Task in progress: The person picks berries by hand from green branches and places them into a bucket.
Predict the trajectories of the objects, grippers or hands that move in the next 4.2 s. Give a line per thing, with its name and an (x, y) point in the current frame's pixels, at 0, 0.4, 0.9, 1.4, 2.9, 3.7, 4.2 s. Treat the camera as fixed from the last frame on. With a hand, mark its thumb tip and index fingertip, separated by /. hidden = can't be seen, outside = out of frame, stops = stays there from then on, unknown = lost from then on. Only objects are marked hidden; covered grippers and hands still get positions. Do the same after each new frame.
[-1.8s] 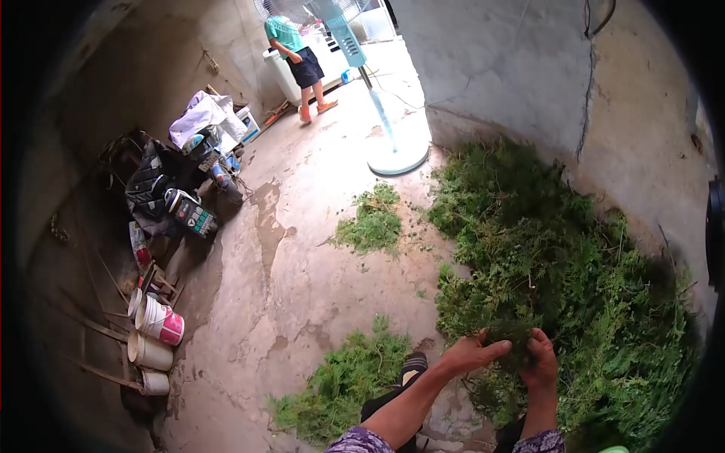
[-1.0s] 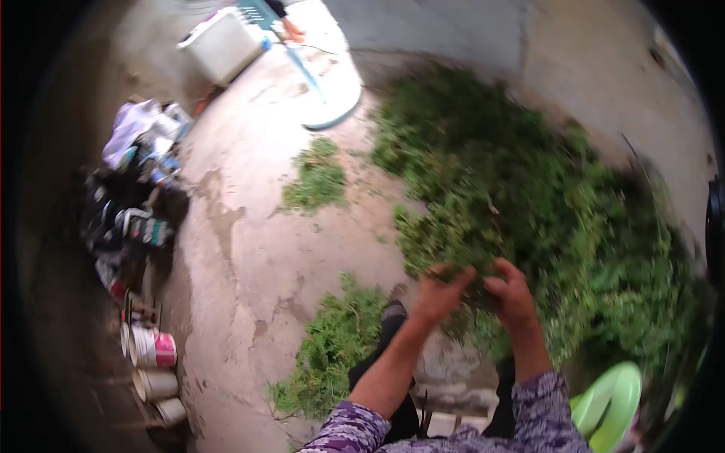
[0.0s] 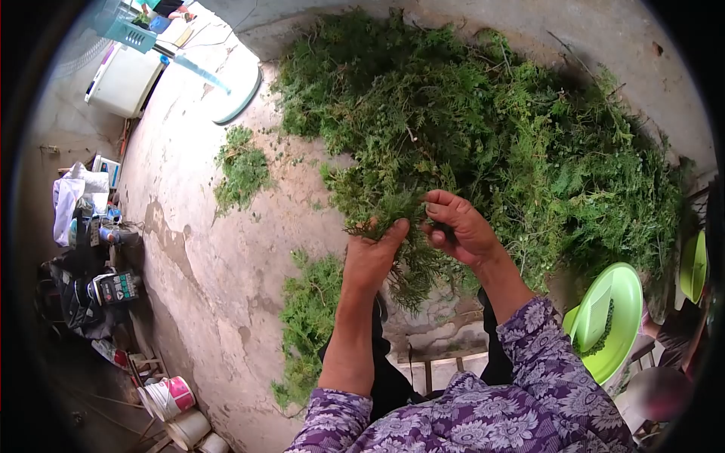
forked green cypress branch: (408, 247) (411, 244) (418, 238) (400, 255) (399, 247) (354, 247) (364, 259)
handful of green berries: (445, 234) (446, 229) (447, 221) (448, 213) hidden (449, 226) (437, 232)
left hand: (403, 222)/(402, 209) (403, 222)/(405, 216) (413, 222)/(415, 216) (395, 227)/(391, 214) (391, 224)/(390, 210) (302, 224)/(323, 244) (349, 229)/(358, 226)
right hand: (430, 206)/(420, 201) (422, 211)/(423, 208) (439, 200)/(438, 200) (446, 192)/(440, 196) (421, 220)/(410, 216) (441, 200)/(436, 213) (427, 208)/(411, 206)

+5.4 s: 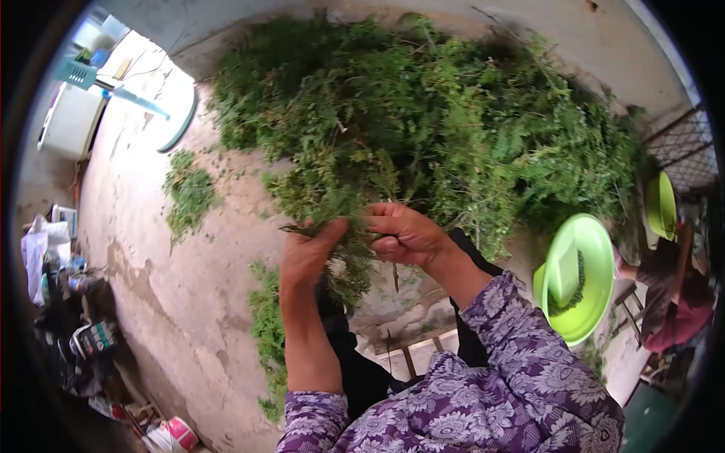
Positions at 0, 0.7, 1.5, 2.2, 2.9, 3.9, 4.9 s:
forked green cypress branch: (346, 243) (275, 286) (250, 288) (231, 295) (299, 236) (267, 335) (233, 377)
left hand: (340, 220)/(337, 206) (229, 226)/(241, 233) (234, 232)/(244, 232) (239, 220)/(250, 209) (215, 237)/(236, 237) (238, 255)/(251, 260) (232, 232)/(243, 222)
right hand: (369, 220)/(369, 222) (622, 281)/(623, 282) (584, 248)/(585, 241) (335, 231)/(331, 228) (355, 190)/(353, 183) (285, 318)/(291, 310) (306, 295)/(292, 292)

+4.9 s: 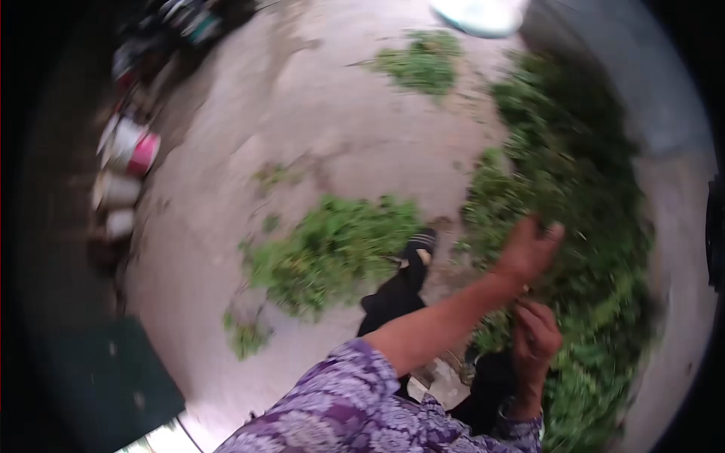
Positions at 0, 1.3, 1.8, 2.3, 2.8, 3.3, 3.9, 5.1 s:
bushy green cypress branch: hidden (574, 351) (572, 355) (576, 330) (585, 297) (580, 274) hidden hidden
left hand: (560, 227)/(552, 221) (573, 349)/(573, 344) (576, 340)/(573, 339) (579, 315)/(570, 312) (584, 288)/(576, 289) (575, 263)/(565, 238) (546, 230)/(542, 216) (574, 269)/(566, 256)
right hand: (522, 320)/(522, 308) (614, 337)/(612, 311) (606, 333)/(611, 321) (619, 338)/(616, 341) (591, 315)/(589, 309) (585, 287)/(580, 288) (472, 243)/(478, 244) (541, 304)/(541, 297)

